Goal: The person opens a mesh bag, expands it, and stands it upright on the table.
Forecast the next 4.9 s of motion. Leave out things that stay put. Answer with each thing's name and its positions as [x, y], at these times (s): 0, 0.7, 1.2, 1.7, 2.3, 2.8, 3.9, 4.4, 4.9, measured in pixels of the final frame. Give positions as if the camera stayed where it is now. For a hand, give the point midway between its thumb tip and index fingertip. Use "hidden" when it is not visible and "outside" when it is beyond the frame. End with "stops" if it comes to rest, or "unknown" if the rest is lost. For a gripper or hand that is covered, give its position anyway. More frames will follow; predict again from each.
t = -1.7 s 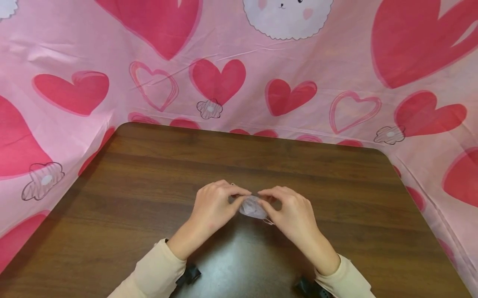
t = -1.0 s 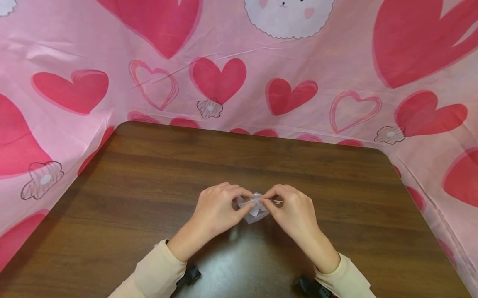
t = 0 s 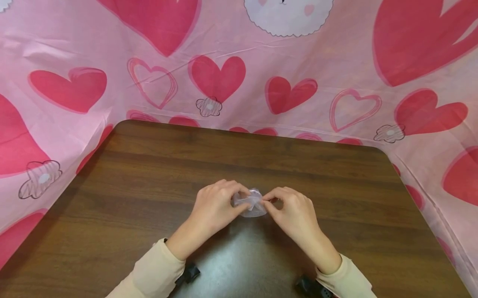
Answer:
small white mesh drawstring bag: [252, 204] [248, 207] [252, 199] [254, 193] [256, 196] [253, 199] [251, 191] [253, 187] [253, 187]
left hand: [250, 203] [245, 194] [240, 188] [242, 188] [249, 193] [245, 189] [238, 185] stops
right hand: [263, 204] [255, 202] [261, 197] [269, 193] [268, 192] [263, 196] [264, 199] [271, 191] [272, 190]

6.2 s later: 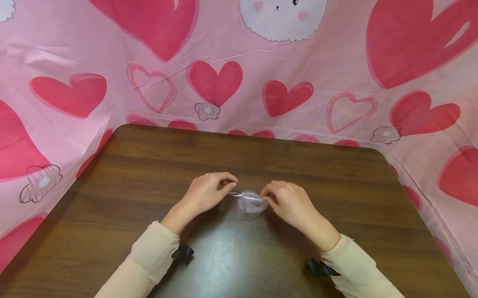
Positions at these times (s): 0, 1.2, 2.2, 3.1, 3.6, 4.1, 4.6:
small white mesh drawstring bag: [250, 204] [252, 205] [250, 206] [249, 215] [248, 212] [247, 208] [251, 208]
left hand: [237, 185] [252, 189] [252, 191] [242, 203] [250, 196] [244, 194] [240, 197]

